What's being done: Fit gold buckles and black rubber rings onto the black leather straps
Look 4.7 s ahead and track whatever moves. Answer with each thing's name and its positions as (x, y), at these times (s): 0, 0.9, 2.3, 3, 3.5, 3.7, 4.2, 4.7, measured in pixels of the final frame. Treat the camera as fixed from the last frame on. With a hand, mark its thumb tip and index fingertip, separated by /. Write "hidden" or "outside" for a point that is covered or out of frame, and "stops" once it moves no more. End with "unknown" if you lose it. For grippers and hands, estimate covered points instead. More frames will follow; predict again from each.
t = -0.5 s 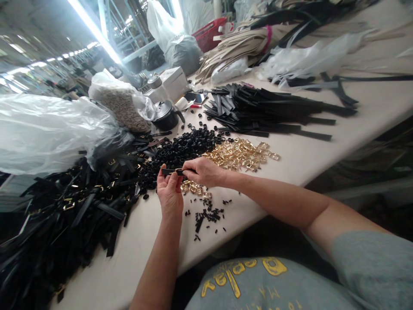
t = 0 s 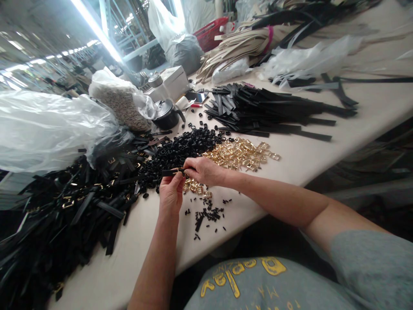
black leather strap: (181, 171) (182, 170) (184, 172) (183, 172) (183, 178) (183, 179) (187, 173) (182, 158)
gold buckle: (180, 171) (178, 171) (181, 173) (181, 173) (185, 177) (186, 177) (184, 177) (179, 173)
left hand: (181, 173)/(175, 171) (176, 172)/(172, 172) (181, 172)/(176, 173) (182, 173)/(178, 173) (182, 173)/(184, 169) (184, 176)/(182, 173) (188, 177)/(186, 177) (182, 174)/(180, 170)

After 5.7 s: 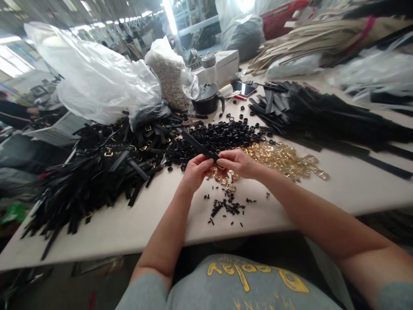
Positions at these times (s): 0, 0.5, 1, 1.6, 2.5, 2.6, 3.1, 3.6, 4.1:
black leather strap: (200, 146) (200, 144) (201, 144) (209, 144) (204, 147) (205, 149) (202, 145) (201, 143) (198, 152)
black rubber ring: hidden hidden (187, 163) (206, 157) (210, 161) (210, 161) (212, 163) (212, 159) (212, 159)
left hand: (216, 159)/(216, 159) (174, 169)/(171, 166) (187, 165)/(187, 162) (209, 159)/(203, 154) (208, 159)/(204, 157) (208, 161)/(205, 158) (213, 164)/(209, 160) (211, 160)/(207, 159) (210, 158)/(203, 160)

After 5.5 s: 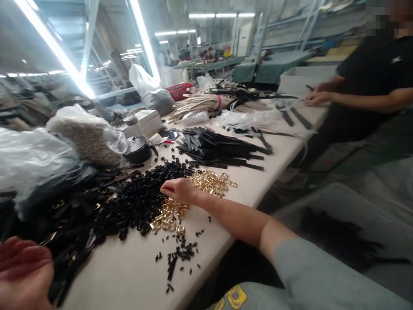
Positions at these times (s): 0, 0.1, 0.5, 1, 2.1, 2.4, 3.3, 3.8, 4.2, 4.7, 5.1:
black leather strap: hidden hidden hidden (196, 156) (154, 206) (145, 185) (154, 213) (157, 209) (157, 210) (159, 209) (156, 208)
right hand: (161, 189)/(162, 189) (170, 175)/(170, 176) (199, 162)/(200, 161) (191, 158)/(187, 154) (160, 206)/(156, 203) (153, 194)/(155, 198) (159, 219)/(160, 216) (158, 213)/(156, 210) (159, 211)/(160, 211) (160, 210)/(159, 210) (160, 208)/(159, 205)

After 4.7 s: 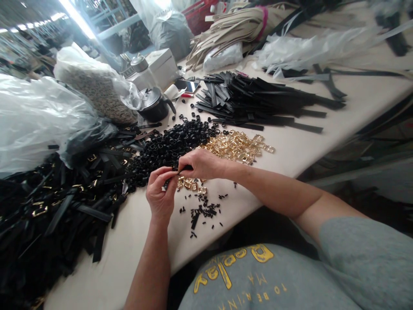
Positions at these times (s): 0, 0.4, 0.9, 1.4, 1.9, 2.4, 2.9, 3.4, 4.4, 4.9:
left hand: (174, 176)/(174, 175) (164, 171)/(162, 169) (161, 172)/(157, 168) (167, 172)/(167, 180) (168, 172)/(166, 180) (169, 172)/(167, 180) (163, 172)/(161, 179) (164, 171)/(164, 178) (171, 174)/(167, 174) (170, 174)/(165, 170)
right hand: (182, 171)/(182, 171) (183, 169)/(181, 167) (185, 164)/(180, 162) (183, 165)/(189, 168) (184, 165)/(190, 170) (185, 173)/(186, 171) (190, 173)/(184, 165) (188, 172)/(184, 167) (185, 166)/(183, 160) (183, 171)/(179, 165)

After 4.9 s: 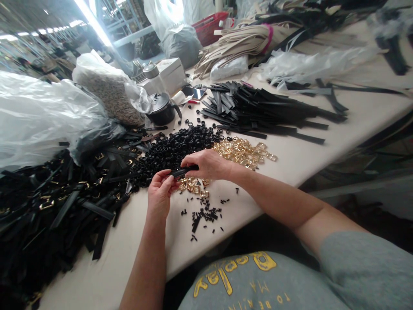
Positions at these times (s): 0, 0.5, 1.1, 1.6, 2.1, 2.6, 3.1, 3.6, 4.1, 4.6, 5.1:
black leather strap: (184, 171) (187, 171) (190, 172) (198, 158) (196, 160) (193, 166) (188, 167) (194, 168) stops
black rubber ring: hidden hidden hidden hidden (172, 187) (167, 183) (173, 175) (176, 174) stops
left hand: (174, 176)/(169, 172) (179, 177)/(176, 172) (182, 177)/(177, 168) (169, 181)/(167, 179) (172, 192)/(172, 189) (168, 181)/(166, 183) (169, 177)/(167, 179) (175, 176)/(171, 174) (177, 176)/(173, 173) (185, 178)/(181, 175) (176, 175)/(171, 175)
right hand: (187, 174)/(183, 168) (186, 176)/(182, 171) (187, 175)/(186, 174) (191, 160)/(192, 161) (191, 162)/(192, 163) (188, 168)/(189, 168) (182, 170)/(184, 170) (181, 175)/(182, 173) (181, 173)/(182, 172) (178, 176)/(176, 167) (183, 174)/(185, 171)

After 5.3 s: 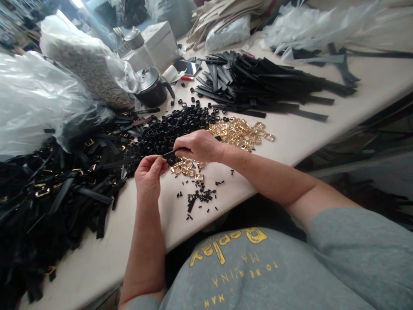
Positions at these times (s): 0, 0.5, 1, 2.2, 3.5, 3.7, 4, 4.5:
black leather strap: (186, 150) (190, 139) (191, 140) (192, 144) (187, 152) stops
gold buckle: hidden hidden (170, 170) (161, 157) (171, 155) (170, 156) (159, 156) (162, 153)
left hand: (161, 158)/(158, 158) (142, 167)/(139, 166) (169, 170)/(167, 166) (160, 157)/(157, 154) (175, 160)/(170, 156) (173, 159)/(167, 155) (161, 157)/(158, 155) (160, 157)/(159, 154)
right hand: (176, 151)/(177, 150) (180, 142)/(181, 142) (178, 143)/(181, 142) (179, 149)/(180, 149) (175, 155)/(175, 156) (175, 156)/(174, 157) (176, 156)/(176, 157) (172, 156)/(174, 158)

